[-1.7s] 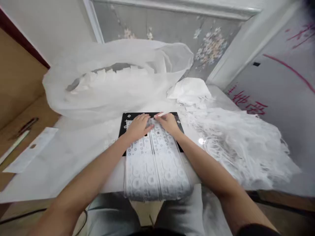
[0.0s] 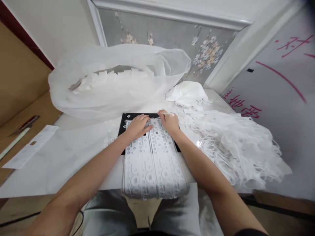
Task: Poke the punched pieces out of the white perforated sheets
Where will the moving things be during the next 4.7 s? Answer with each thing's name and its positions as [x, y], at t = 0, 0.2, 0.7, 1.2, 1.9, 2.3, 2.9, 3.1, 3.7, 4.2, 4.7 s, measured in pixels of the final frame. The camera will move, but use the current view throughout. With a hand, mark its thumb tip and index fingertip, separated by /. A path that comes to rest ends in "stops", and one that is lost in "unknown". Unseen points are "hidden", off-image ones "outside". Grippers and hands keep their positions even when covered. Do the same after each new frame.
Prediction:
white poking stick: [168, 114] [171, 113] [170, 123] [170, 124] [166, 143] [182, 127] [181, 124] [180, 124] [178, 127] [176, 129] [204, 119]
left hand: [153, 126]/[151, 119] [152, 126]/[150, 119] [151, 126]/[151, 117] [152, 126]/[152, 120] [152, 126]/[152, 119] [154, 135]/[155, 114] [154, 135]/[157, 122] [154, 136]/[157, 123] [155, 135]/[157, 123] [156, 136]/[157, 121] [156, 135]/[156, 119]
right hand: [160, 113]/[158, 114] [165, 112]/[163, 113] [161, 127]/[161, 127] [158, 130]/[158, 131] [157, 135]/[156, 136] [171, 118]/[171, 121] [168, 128]/[169, 129] [168, 128]/[169, 129] [167, 130]/[168, 132] [168, 126]/[168, 129] [188, 115]/[186, 116]

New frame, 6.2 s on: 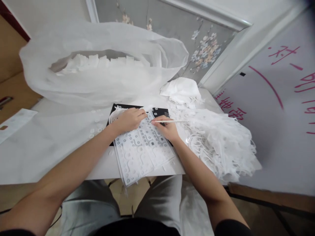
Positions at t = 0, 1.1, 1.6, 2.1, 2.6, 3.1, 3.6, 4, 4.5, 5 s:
white poking stick: [169, 121] [156, 116] [156, 119] [156, 132] [163, 116] [162, 117] [162, 116] [163, 129] [161, 128] [177, 111]
left hand: [139, 118]/[147, 118] [139, 126]/[146, 117] [140, 126]/[146, 117] [141, 126]/[146, 117] [141, 126]/[146, 123] [141, 126]/[146, 124] [141, 126]/[146, 124] [145, 130]/[149, 124] [146, 129]/[151, 124] [146, 128]/[154, 121]
right hand: [153, 121]/[152, 121] [143, 123]/[145, 125] [143, 126]/[144, 127] [145, 125]/[143, 126] [155, 120]/[156, 123] [154, 120]/[153, 121] [154, 121]/[153, 122] [153, 124]/[153, 125] [156, 117]/[154, 119] [164, 111]/[166, 113]

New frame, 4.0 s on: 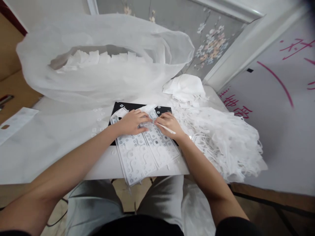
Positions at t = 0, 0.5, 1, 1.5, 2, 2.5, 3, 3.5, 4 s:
stack of white perforated sheets: [143, 142] [144, 139] [145, 141] [147, 139] [147, 139] [146, 139] [156, 127] [157, 125] [157, 123]
white poking stick: [166, 128] [164, 127] [181, 110] [181, 109] [182, 109] [174, 112] [186, 110] [183, 110] [190, 109]
left hand: [148, 129]/[152, 122] [149, 128]/[153, 123] [149, 127]/[157, 119] [155, 120]/[156, 121] [155, 119]/[154, 120] [147, 105]/[148, 112] [142, 107]/[142, 105] [140, 112]/[135, 109] [138, 106]/[143, 107]
right hand: [156, 123]/[156, 124] [159, 116]/[157, 118] [168, 109]/[169, 111] [166, 109]/[166, 109] [168, 109]/[168, 109] [161, 115]/[162, 116] [173, 110]/[173, 111] [172, 112]/[173, 114] [175, 109]/[175, 110]

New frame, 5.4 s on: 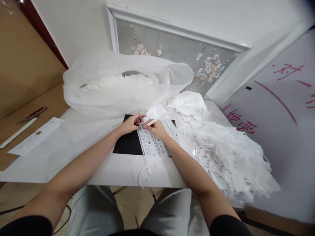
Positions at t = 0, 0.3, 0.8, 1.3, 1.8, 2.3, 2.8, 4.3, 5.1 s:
white poking stick: [153, 122] [152, 122] [150, 131] [164, 123] [165, 123] [164, 125] [161, 127] [163, 122] [163, 124]
left hand: [142, 128]/[147, 117] [143, 128]/[147, 118] [143, 134]/[148, 118] [143, 135]/[148, 120] [143, 135]/[150, 130] stops
right hand: [144, 126]/[145, 127] [143, 126]/[145, 127] [144, 130]/[143, 131] [156, 124]/[155, 126] [155, 125]/[155, 126] [154, 126]/[154, 126] [152, 127]/[151, 128] [155, 123]/[155, 124] [155, 125]/[154, 126]

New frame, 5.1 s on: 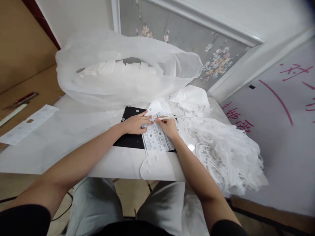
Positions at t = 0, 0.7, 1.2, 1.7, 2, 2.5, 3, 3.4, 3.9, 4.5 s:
white poking stick: [165, 118] [161, 117] [166, 116] [164, 116] [164, 117] [163, 117] [165, 122] [171, 116] [172, 117] [162, 130]
left hand: [145, 128]/[153, 124] [144, 128]/[154, 123] [144, 129]/[152, 124] [144, 128]/[152, 124] [144, 128]/[152, 123] [144, 129]/[152, 124] [144, 129]/[153, 123] [146, 128]/[153, 124] [154, 121]/[155, 119] [155, 120]/[154, 121]
right hand: [156, 119]/[155, 120] [155, 118]/[153, 121] [158, 117]/[157, 119] [157, 118]/[156, 120] [157, 118]/[155, 120] [157, 118]/[156, 120] [155, 121]/[153, 122] [160, 115]/[158, 117] [162, 115]/[160, 114] [158, 121]/[156, 121]

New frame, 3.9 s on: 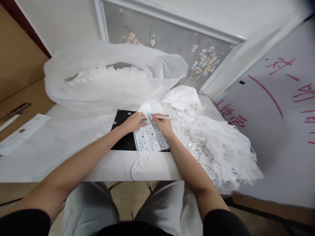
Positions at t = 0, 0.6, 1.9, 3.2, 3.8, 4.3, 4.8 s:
white poking stick: [163, 118] [155, 131] [151, 134] stops
right hand: [153, 117]/[152, 115] [150, 123]/[148, 123] [151, 124]/[149, 124] [152, 124]/[149, 124] [147, 124]/[151, 124] stops

